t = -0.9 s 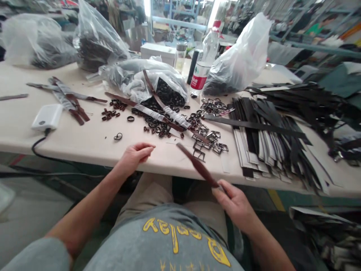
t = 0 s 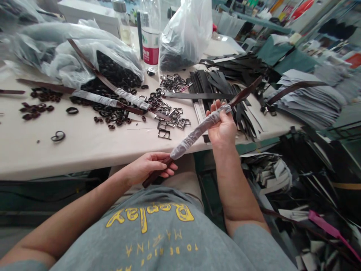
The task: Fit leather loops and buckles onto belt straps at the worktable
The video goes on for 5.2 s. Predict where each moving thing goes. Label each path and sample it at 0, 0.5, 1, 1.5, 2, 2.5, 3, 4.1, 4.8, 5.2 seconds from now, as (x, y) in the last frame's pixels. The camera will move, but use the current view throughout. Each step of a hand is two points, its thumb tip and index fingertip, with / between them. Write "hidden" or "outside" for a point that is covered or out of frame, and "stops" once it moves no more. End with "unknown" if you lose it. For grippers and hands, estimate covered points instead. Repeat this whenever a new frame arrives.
brown leather strap with white wrap: (200, 131) (195, 134) (193, 135) (195, 138) (181, 131) (166, 162) (165, 168) (171, 191) (168, 198) (167, 197)
left hand: (168, 168)/(175, 160) (169, 160)/(170, 163) (169, 157)/(169, 165) (163, 174)/(160, 185) (155, 137)/(168, 129) (145, 136)/(152, 137) (153, 155)/(157, 154) (149, 187)/(150, 181) (133, 192)/(131, 191) (127, 188)/(128, 184)
right hand: (219, 110)/(223, 105) (212, 118)/(216, 112) (174, 146)/(167, 143) (186, 135)/(179, 141) (174, 154)/(172, 166) (170, 172)/(171, 180) (167, 178)/(170, 189) (175, 194)/(179, 206) (170, 201)/(180, 215) (168, 199)/(178, 211)

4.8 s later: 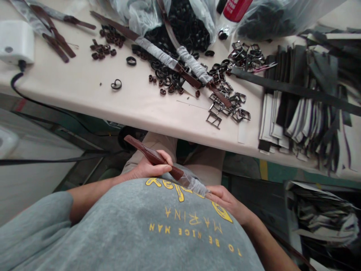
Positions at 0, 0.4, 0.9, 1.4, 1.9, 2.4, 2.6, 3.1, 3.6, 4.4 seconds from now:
brown leather strap with white wrap: (195, 185) (195, 184) (196, 125) (60, 4) (50, 11) stops
brown leather strap with white wrap: (157, 53) (157, 53) (157, 53) (157, 53) (157, 53) (170, 49) (175, 76) (169, 106) (194, 142) (215, 177)
left hand: (172, 168)/(168, 165) (167, 162)/(167, 157) (199, 142)/(206, 130) outside (164, 66)/(177, 61) (190, 68)/(200, 72) (198, 105)/(210, 108) (156, 106)/(159, 104) (144, 83)/(151, 87) (181, 133)/(177, 132)

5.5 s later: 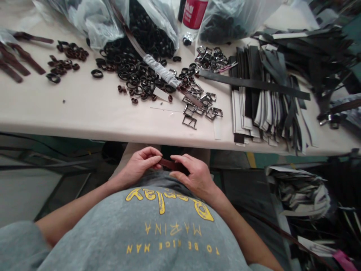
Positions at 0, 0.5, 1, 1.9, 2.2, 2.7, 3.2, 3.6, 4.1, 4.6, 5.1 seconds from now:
brown leather strap with white wrap: (204, 181) (180, 166) (177, 177) (202, 163) (198, 152) (190, 163) (195, 175) (195, 180) (194, 181) (190, 183) (185, 182)
small brown leather loop: hidden hidden hidden (145, 97) (163, 132) (173, 144) (172, 155) (167, 152) (163, 152) (163, 155) (167, 168)
left hand: (163, 158)/(160, 158) (166, 158)/(167, 153) (160, 175)/(166, 171) (143, 104)/(146, 101) (162, 136)/(161, 128) (174, 148)/(172, 143) (172, 159)/(171, 152) (166, 154)/(164, 148) (163, 153)/(161, 150) (165, 153)/(162, 152) (172, 173)/(171, 168)
right hand: (170, 173)/(171, 158) (167, 165)/(168, 159) (167, 172)/(167, 174) (183, 154)/(183, 158) (180, 142)/(178, 146) (175, 147)/(173, 151) (173, 159)/(170, 168) (167, 170)/(174, 164) (167, 171)/(171, 166) (163, 172)/(171, 170) (162, 176)/(162, 179)

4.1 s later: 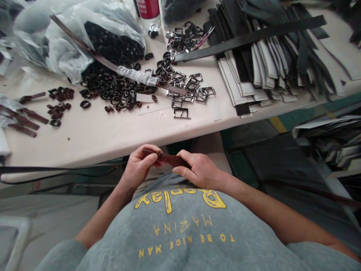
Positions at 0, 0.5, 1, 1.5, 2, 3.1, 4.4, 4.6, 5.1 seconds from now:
brown leather strap with white wrap: (201, 172) (199, 175) (192, 176) (193, 176) (190, 179) (184, 167) (164, 153) (162, 151) (157, 154)
small brown leather loop: (159, 154) (162, 157) (171, 167) (168, 165) (175, 171) (161, 160) hidden hidden hidden
left hand: (158, 156)/(157, 152) (162, 154)/(162, 154) (174, 171)/(174, 166) (166, 164)/(168, 160) (175, 176)/(181, 168) (160, 160)/(168, 156) (148, 139)/(158, 136) (165, 149)/(175, 153) (140, 141)/(153, 141)
right hand: (172, 170)/(176, 164) (171, 172)/(179, 167) (169, 177)/(172, 178) (174, 176)/(181, 174) (173, 176)/(174, 176) (167, 165)/(171, 173) (180, 169)/(183, 171) (176, 171)/(183, 174) (180, 176)/(183, 178)

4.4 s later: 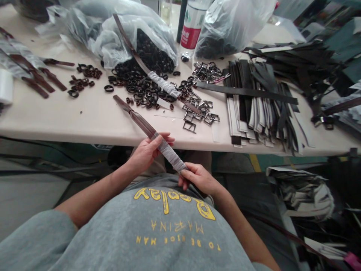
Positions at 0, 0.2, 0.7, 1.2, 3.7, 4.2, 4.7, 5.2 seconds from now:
brown leather strap with white wrap: (170, 154) (167, 152) (166, 153) (167, 136) outside outside stops
brown leather strap with white wrap: (161, 82) (161, 82) (161, 82) (161, 82) (161, 82) (161, 82) outside (179, 109)
left hand: (162, 137)/(169, 138) (173, 150)/(177, 157) (156, 136)/(163, 141) (163, 136)/(166, 134) (13, 24)/outside (176, 100)/(183, 96) outside (141, 86)/(138, 84)
right hand: (179, 172)/(178, 175) (174, 173)/(177, 178) (176, 177)/(176, 181) (177, 163)/(177, 169) (173, 142)/(171, 144) (178, 151)/(173, 153) (184, 148)/(178, 149) (216, 122)/(202, 100)

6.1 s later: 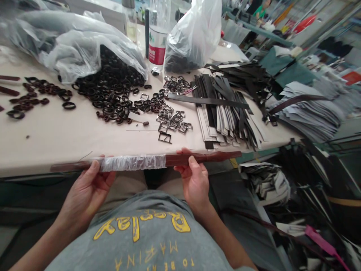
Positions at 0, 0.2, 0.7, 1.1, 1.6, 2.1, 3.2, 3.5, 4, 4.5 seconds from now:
brown leather strap with white wrap: (138, 162) (138, 163) (140, 168) (140, 166) (141, 166) (147, 165) (157, 198) (157, 200) (169, 200) (169, 196)
left hand: (97, 165)/(99, 159) (97, 170)/(99, 163) (99, 168)/(96, 172) (94, 169)/(98, 163) (97, 169)/(100, 161) (111, 169)/(111, 161) (145, 195)/(143, 189) (141, 191)/(141, 188) (134, 181)/(132, 183) (138, 182)/(134, 182)
right hand: (190, 156)/(183, 151) (184, 159)/(181, 153) (199, 167)/(193, 168) (199, 168)/(197, 159) (198, 167)/(198, 152) (199, 160)/(202, 155) (146, 197)/(149, 199) (149, 197)/(155, 204) (159, 196)/(165, 206) (149, 188)/(144, 188)

